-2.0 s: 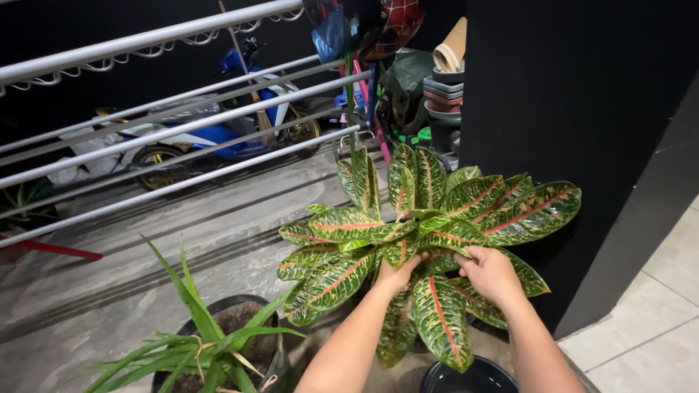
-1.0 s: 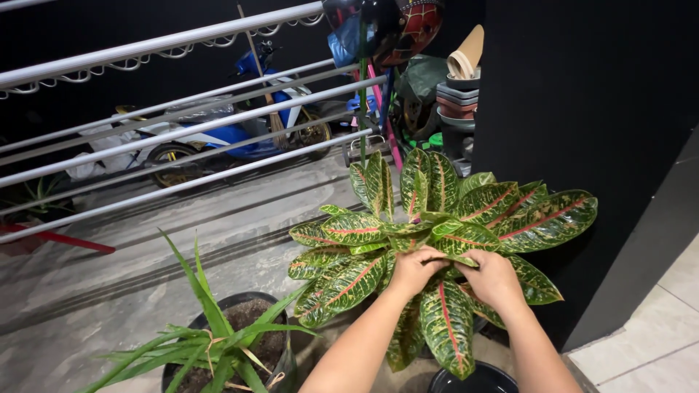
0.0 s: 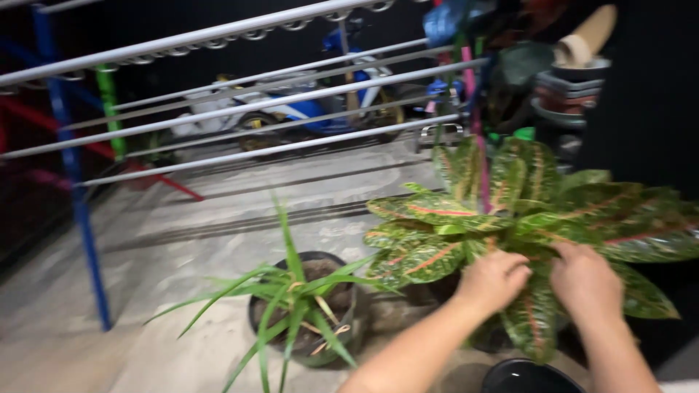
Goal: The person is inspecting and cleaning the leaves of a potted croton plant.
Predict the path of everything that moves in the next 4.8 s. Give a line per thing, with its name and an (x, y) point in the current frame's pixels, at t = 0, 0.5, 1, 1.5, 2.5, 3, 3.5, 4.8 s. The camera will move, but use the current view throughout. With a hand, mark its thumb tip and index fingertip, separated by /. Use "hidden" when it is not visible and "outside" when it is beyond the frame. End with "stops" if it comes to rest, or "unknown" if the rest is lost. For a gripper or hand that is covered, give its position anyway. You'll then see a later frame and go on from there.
large green croton leaf with red midrib: (531, 317) (556, 317) (550, 319) (575, 320) (557, 296) (558, 301) (553, 299) (559, 292)
left hand: (526, 271)/(525, 262) (521, 267)/(544, 285) (547, 272)/(556, 280) (566, 277)/(556, 298) (558, 283)/(569, 291) (538, 273)/(545, 288) (535, 267)/(535, 282) (503, 263)/(564, 297)
right hand: (558, 262)/(556, 244) (541, 251)/(543, 251) (552, 269)/(560, 269) (577, 286)/(582, 288) (561, 277)/(578, 268) (575, 281)/(579, 269) (560, 273)/(577, 264) (574, 273)/(584, 267)

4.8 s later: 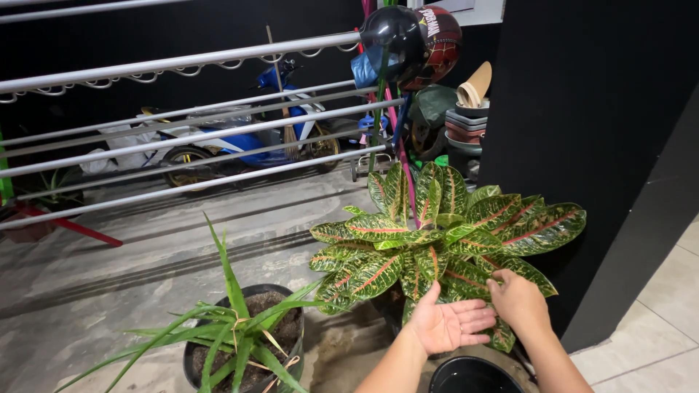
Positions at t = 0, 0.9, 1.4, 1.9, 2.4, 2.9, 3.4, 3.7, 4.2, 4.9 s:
large green croton leaf with red midrib: (481, 300) (453, 303) (450, 297) (469, 295) (457, 311) (466, 300) (457, 308) (442, 309) (434, 303) (436, 306)
left hand: (434, 280)/(485, 304) (396, 237)/(431, 211) (407, 239)/(452, 224) (408, 249)/(444, 243) (404, 295)/(429, 294) (429, 265)/(469, 271) (418, 281)/(461, 280) (399, 292)/(441, 283) (405, 283)/(435, 273) (405, 284)/(434, 276)
right hand: (490, 281)/(497, 275) (461, 284)/(462, 247) (433, 306)/(446, 260) (436, 296)/(446, 257) (453, 280)/(452, 262) (452, 301)/(460, 278) (449, 305)/(455, 279) (436, 290)/(465, 262) (407, 302)/(420, 276) (414, 308)/(414, 287)

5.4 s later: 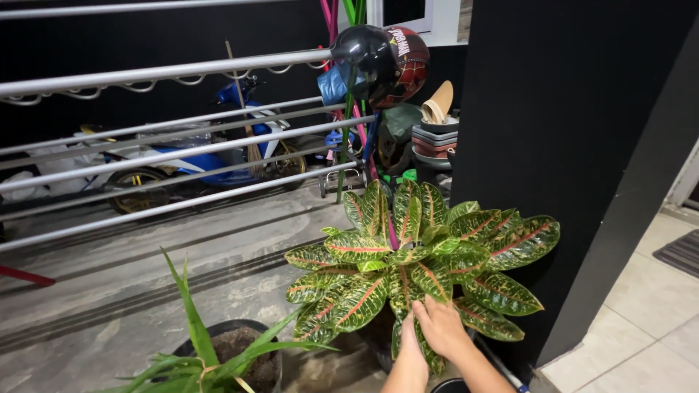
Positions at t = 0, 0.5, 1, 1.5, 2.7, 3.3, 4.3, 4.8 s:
large green croton leaf with red midrib: (430, 333) (435, 327) (428, 314) (436, 336) (434, 340) (433, 326) (440, 331) (438, 313)
left hand: (413, 307)/(433, 305) (408, 303)/(433, 299) (394, 310)/(405, 289) (410, 312)/(432, 305) (421, 310)/(445, 305) (411, 307)/(443, 304) (423, 300)/(449, 291) (416, 302)/(434, 296)
right hand: (416, 302)/(430, 294) (416, 305)/(420, 295) (397, 330)/(399, 299) (427, 307)/(429, 292) (418, 297)/(426, 303) (425, 299)/(447, 283) (422, 303)/(440, 290) (411, 328)/(418, 302)

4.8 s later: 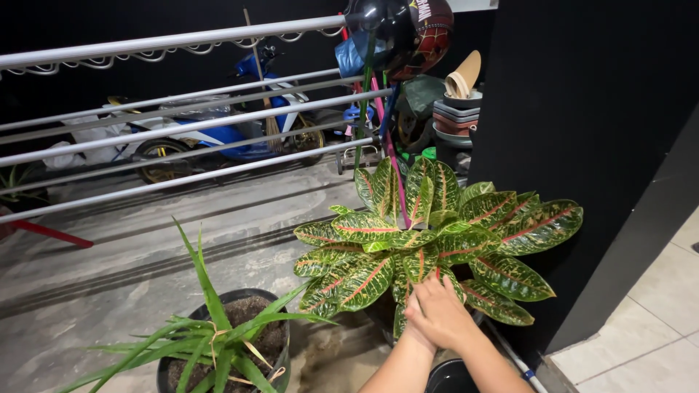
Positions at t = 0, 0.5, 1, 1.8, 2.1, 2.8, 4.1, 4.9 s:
large green croton leaf with red midrib: (437, 297) (433, 290) (427, 293) (434, 313) (434, 298) (442, 301) (425, 319) (434, 314)
left hand: (417, 285)/(436, 280) (408, 297)/(422, 292) (414, 272)/(426, 270) (420, 287)/(441, 273) (395, 300)/(405, 274) (425, 279)/(445, 276) (423, 259)/(440, 251) (410, 273)/(430, 259)
right hand: (407, 310)/(416, 285) (389, 330)/(387, 292) (454, 264)/(443, 264) (415, 298)/(415, 280) (391, 335)/(383, 291) (467, 262)/(462, 261) (410, 286)/(430, 261) (413, 276)/(438, 265)

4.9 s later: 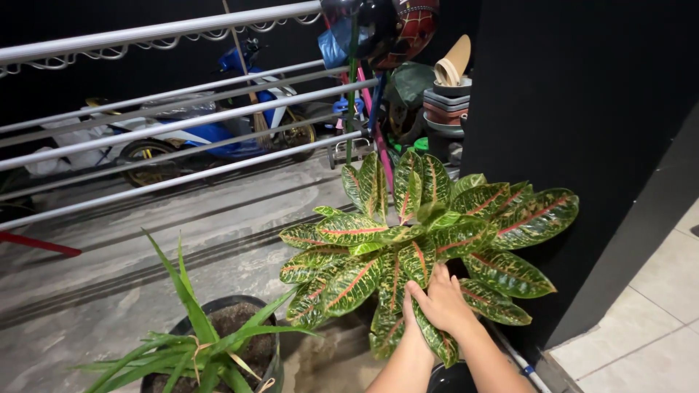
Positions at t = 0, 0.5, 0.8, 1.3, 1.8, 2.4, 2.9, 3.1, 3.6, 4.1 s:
large green croton leaf with red midrib: (434, 322) (431, 323) (435, 322) (439, 312) (439, 311) (448, 314) (469, 267) (463, 265) (438, 294) (434, 314)
left hand: (407, 278)/(428, 262) (409, 279)/(433, 266) (409, 281)/(453, 280) (407, 279)/(441, 276) (403, 279)/(439, 277) (421, 274)/(444, 276) (455, 240)/(462, 234) (441, 244)/(448, 237) (397, 260)/(430, 256) (394, 275)/(420, 272)
right hand: (410, 283)/(436, 269) (405, 284)/(421, 267) (413, 284)/(451, 280) (490, 307)/(487, 326) outside (484, 274)/(481, 279) (445, 239)/(434, 231) (449, 229)/(437, 221) (444, 268)/(443, 261) (444, 280)/(444, 275)

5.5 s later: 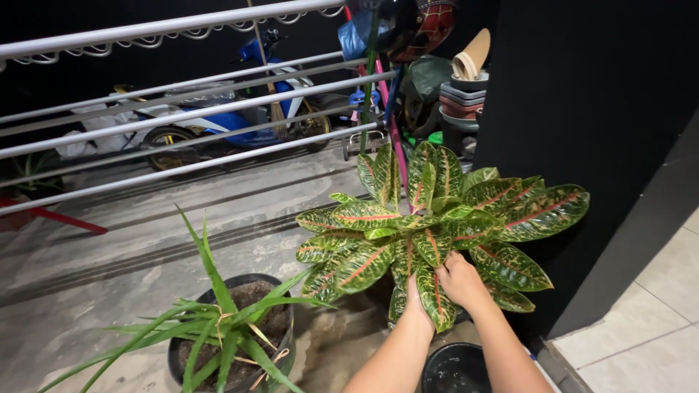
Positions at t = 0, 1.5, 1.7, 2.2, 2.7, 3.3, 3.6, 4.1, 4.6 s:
large green croton leaf with red midrib: (436, 293) (444, 290) (451, 294) (444, 280) (432, 302) (466, 301) stops
left hand: (424, 262)/(438, 264) (421, 264)/(441, 268) (442, 281)/(459, 271) (431, 266)/(458, 263) (395, 269)/(426, 268) (395, 295)/(397, 295) (407, 309)/(410, 307) (394, 284)/(417, 291) (401, 278)/(420, 276)
right hand: (438, 265)/(437, 258) (456, 292)/(450, 288) (466, 268)/(464, 266) (442, 279)/(469, 266) (478, 266)/(478, 268) (411, 317)/(406, 314) (426, 316)/(418, 300) (419, 282)/(431, 285) (408, 289)/(429, 265)

